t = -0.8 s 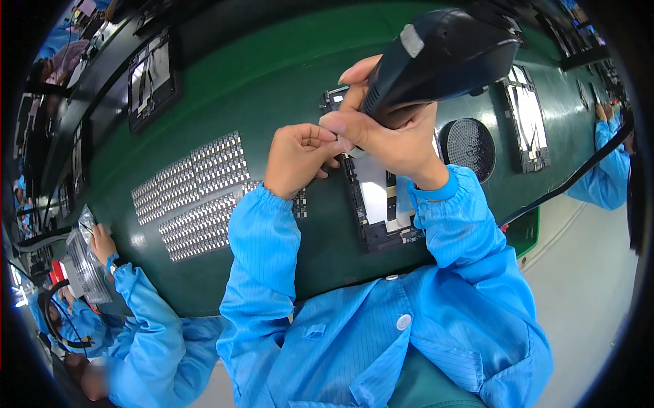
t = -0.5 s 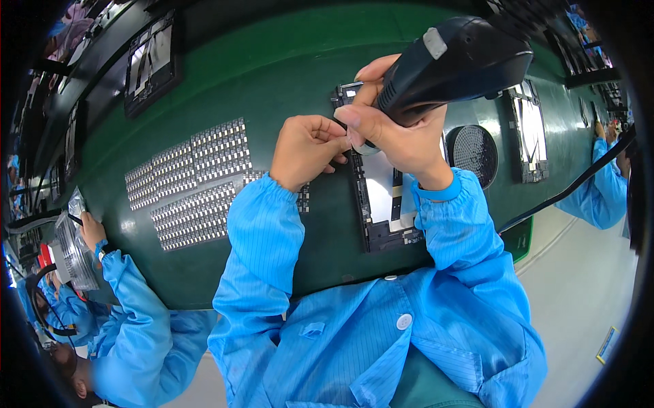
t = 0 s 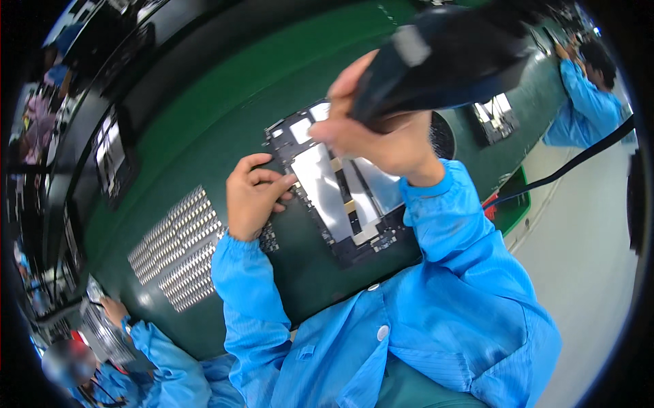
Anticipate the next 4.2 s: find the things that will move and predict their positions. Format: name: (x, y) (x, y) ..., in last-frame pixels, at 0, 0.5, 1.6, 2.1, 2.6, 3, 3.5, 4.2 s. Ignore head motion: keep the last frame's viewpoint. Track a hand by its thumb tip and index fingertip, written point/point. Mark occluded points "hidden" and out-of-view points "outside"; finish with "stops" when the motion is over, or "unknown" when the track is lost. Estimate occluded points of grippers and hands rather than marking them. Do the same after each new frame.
black electric screwdriver: (429, 67) (484, 88) (468, 95) (344, 108) (347, 157) (410, 113) (479, 84) (476, 85)
left hand: (291, 180)/(269, 156) (290, 187)/(259, 137) (301, 188)/(271, 143) (301, 183)/(277, 138) (303, 179)/(279, 136) (303, 185)/(276, 142) (299, 190)/(269, 143) (297, 188)/(268, 143)
right hand: (317, 133)/(336, 88) (419, 103)/(433, 90) (387, 118)/(408, 88) (272, 182)/(276, 148) (279, 197)/(277, 180) (309, 167)/(320, 115) (419, 95)/(434, 83) (409, 99)/(427, 81)

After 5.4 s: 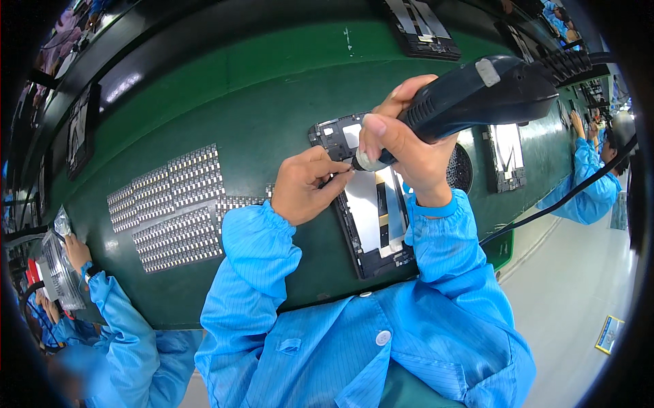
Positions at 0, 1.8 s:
black electric screwdriver: (465, 100) (509, 134)
left hand: (347, 177)/(347, 167) (367, 231)/(372, 222)
right hand: (370, 120)/(392, 93) (442, 117)/(475, 93)

